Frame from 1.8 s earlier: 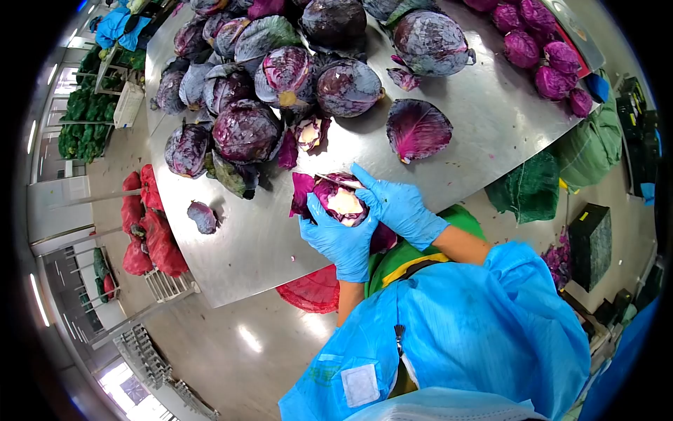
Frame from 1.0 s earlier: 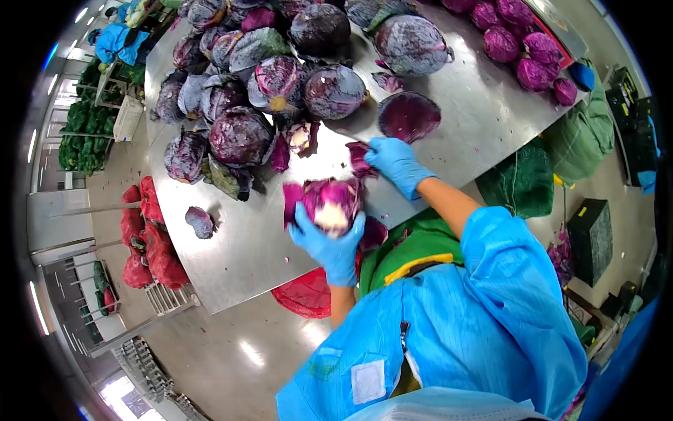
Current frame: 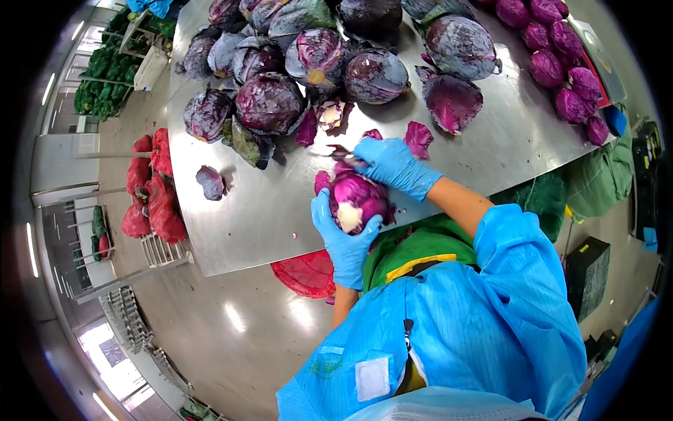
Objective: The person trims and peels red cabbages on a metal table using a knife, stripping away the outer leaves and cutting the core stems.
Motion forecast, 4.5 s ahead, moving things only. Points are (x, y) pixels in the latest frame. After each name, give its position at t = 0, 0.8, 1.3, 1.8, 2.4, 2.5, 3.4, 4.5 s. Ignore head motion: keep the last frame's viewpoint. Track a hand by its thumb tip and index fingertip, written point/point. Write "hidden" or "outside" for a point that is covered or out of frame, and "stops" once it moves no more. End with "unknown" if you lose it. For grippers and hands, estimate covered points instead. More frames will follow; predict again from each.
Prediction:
red cabbage with cut stem: (356, 202) (374, 179) (376, 174) (348, 179) (368, 179) (367, 179) (379, 174) (379, 184)
small knife: (345, 159) (420, 158) (383, 151) (374, 157) (376, 165) (371, 168) (366, 141) (360, 145)
crinkled purple leaf piece: (347, 158) (388, 123) stops
left hand: (378, 220)/(323, 197) (384, 201)/(335, 160) (398, 188)/(343, 154) (367, 187)/(315, 175) (393, 195)/(332, 161) (393, 193)/(331, 162) (404, 187)/(348, 149) (396, 202)/(346, 157)
right hand: (353, 165)/(364, 156) (428, 187)/(423, 175) (392, 159)/(391, 138) (375, 165)/(376, 165) (399, 181)/(403, 147) (392, 182)/(396, 143) (385, 152)/(389, 148) (386, 160)/(386, 146)

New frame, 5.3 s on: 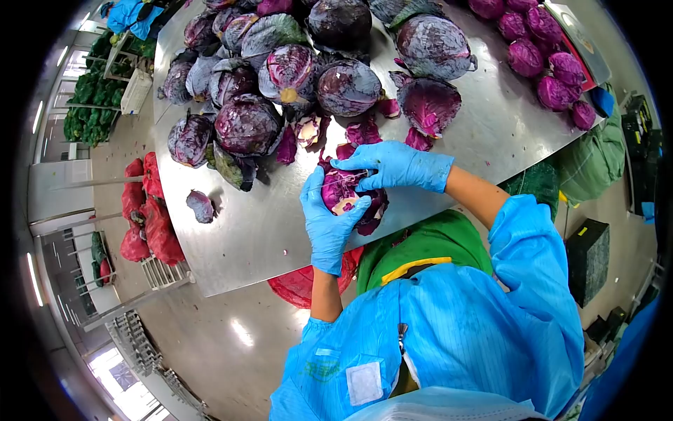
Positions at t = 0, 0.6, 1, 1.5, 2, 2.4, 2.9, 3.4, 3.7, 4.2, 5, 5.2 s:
red cabbage with cut stem: (346, 192) (337, 207) (344, 206) (338, 225) (340, 202) (337, 208) (325, 211) (324, 214) (319, 220) (323, 211) (327, 204) (333, 202)
small knife: (348, 174) (348, 185) (347, 192) (345, 184) (342, 176) (363, 161) (341, 185) (327, 193) (325, 193) (321, 193) (321, 186) (328, 175)
left hand: (368, 201)/(324, 171) (347, 218)/(303, 198) (358, 207)/(314, 196) (350, 240)/(302, 214) (370, 210)/(304, 184) (359, 218)/(298, 197) (346, 230)/(287, 207) (345, 212)/(289, 211) (321, 230)/(285, 214) (350, 217)/(285, 198) (351, 213)/(295, 186) (359, 215)/(299, 187)
right hand: (359, 191)/(333, 163) (373, 198)/(369, 155) (364, 196)/(363, 177) (381, 142)/(384, 112) (355, 192)/(349, 173) (374, 165)/(378, 156) (332, 212)/(334, 173) (346, 195)/(343, 178) (372, 173)/(379, 165) (342, 198)/(338, 169) (336, 192)/(332, 167) (334, 168)/(339, 159)

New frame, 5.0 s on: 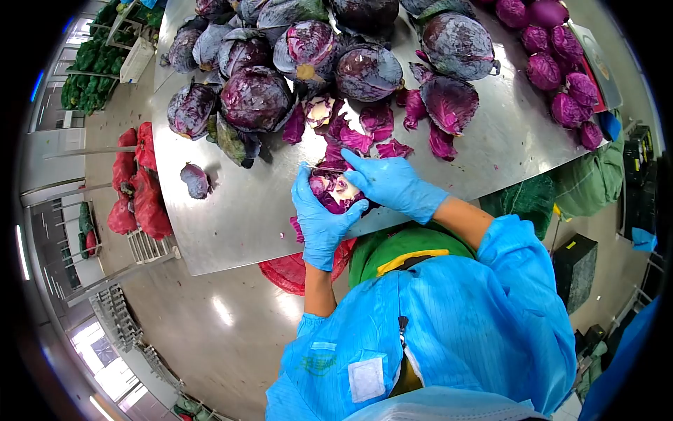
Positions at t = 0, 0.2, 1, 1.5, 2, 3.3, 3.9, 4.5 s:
red cabbage with cut stem: (335, 189) (343, 188) (323, 213) (332, 193) (344, 193) (326, 205) (335, 205) (335, 210)
small knife: (331, 171) (340, 159) (375, 113) (344, 185) (326, 171) (342, 180) (331, 169) (322, 160)
left hand: (360, 202)/(303, 168) (367, 205)/(308, 168) (317, 216)/(295, 205) (353, 201)/(313, 176) (382, 224)/(324, 161) (326, 208)/(294, 184) (345, 214)/(303, 184) (350, 223)/(306, 187)
right hand: (347, 178)/(344, 152) (347, 153)/(350, 144) (391, 137)/(402, 96) (355, 192)/(342, 166) (346, 206)/(332, 163) (353, 197)/(345, 155) (389, 127)/(384, 112) (334, 191)/(347, 176)

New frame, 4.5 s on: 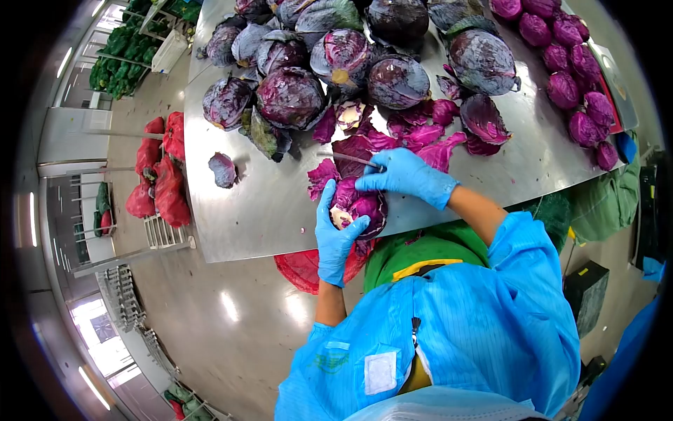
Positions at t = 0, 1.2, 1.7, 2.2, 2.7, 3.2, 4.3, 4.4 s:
red cabbage with cut stem: (357, 207) (361, 185) (378, 188) (383, 187) (378, 186) (379, 186) (377, 200) (378, 199)
small knife: (350, 159) (361, 171) (371, 150) (373, 175) (356, 176) (377, 178) (370, 154) (369, 153)
left hand: (371, 220)/(332, 183) (377, 194)/(329, 171) (398, 202)/(345, 168) (403, 203)/(358, 159) (395, 206)/(352, 155) (400, 203)/(354, 150) (389, 209)/(357, 165) (390, 208)/(359, 166)
right hand: (358, 189)/(372, 177) (383, 189)/(383, 162) (383, 183)/(385, 159) (400, 184)/(389, 158) (387, 176)/(377, 152) (389, 187)/(374, 156) (383, 190)/(383, 174) (384, 186)/(383, 174)

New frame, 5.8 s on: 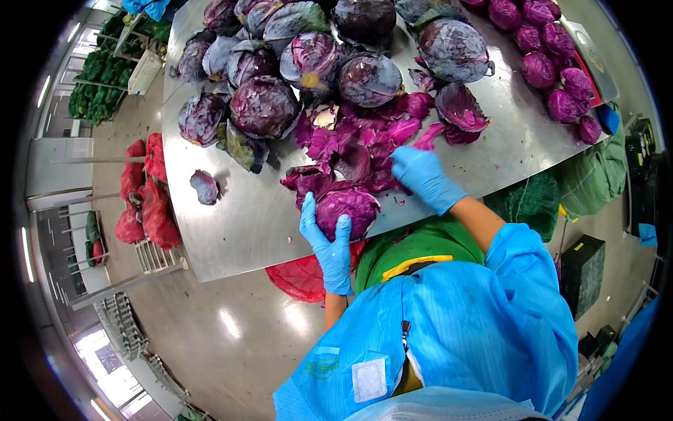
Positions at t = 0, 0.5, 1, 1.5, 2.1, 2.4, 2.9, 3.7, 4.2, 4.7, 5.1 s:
red cabbage with cut stem: (346, 213) (331, 205) (326, 211) (323, 214) (333, 209) (333, 208) (329, 206) (329, 205) (334, 208) (331, 213) (341, 203)
small knife: hidden (344, 190) (331, 191) (320, 193) (329, 183) (325, 179) (324, 177) (324, 174) (317, 192) (375, 136) (331, 175)
left hand: (348, 216)/(309, 198) (320, 208)/(294, 194) (345, 231)/(287, 205) (347, 219)/(288, 206) (343, 227)/(304, 189) (327, 218)/(317, 202) (247, 236)/(234, 233) (298, 226)/(292, 217) (356, 221)/(308, 190) (337, 220)/(298, 205) (356, 214)/(314, 186)
right hand: (394, 165)/(397, 158) (349, 206)/(335, 172) (356, 123)/(357, 85) (343, 206)/(327, 186) (346, 221)/(331, 173) (343, 218)/(330, 172) (340, 216)/(331, 170) (338, 212)/(331, 168) (339, 215)/(323, 175) (385, 157)/(390, 130) (354, 207)/(342, 169)

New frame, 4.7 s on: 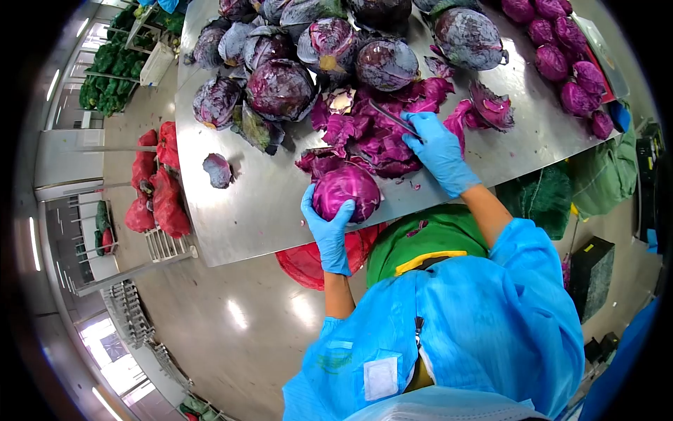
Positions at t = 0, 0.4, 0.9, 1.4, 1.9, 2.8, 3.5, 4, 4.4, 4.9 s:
red cabbage with cut stem: (346, 195) (357, 183) (351, 189) (352, 175) (361, 179) (364, 199) (362, 185) (359, 173) (353, 177) (332, 189)
small knife: (392, 118) (348, 155) (397, 101) (359, 167) (365, 165) (390, 113) (384, 95) (381, 141) (361, 142) hidden
ragged magenta leaf scrap: hidden hidden hidden hidden hidden hidden hidden (333, 172) (254, 177) (268, 173)
left hand: (352, 201)/(313, 186) (372, 195)/(330, 167) (354, 199)/(323, 184) (364, 183)/(325, 168) (377, 186)/(333, 165) (388, 214)/(331, 196) (382, 200)/(327, 178) (350, 179)/(333, 165) (263, 209)/(269, 175) (348, 201)/(305, 185)
right hand: (402, 139)/(407, 113) (370, 188)/(358, 149) (406, 125)/(413, 97) (372, 186)/(365, 141) (383, 180)/(377, 148) (410, 126)/(410, 109) (410, 116)/(405, 99) (379, 180)/(384, 151) (369, 185)/(371, 146) (403, 147)/(402, 121)

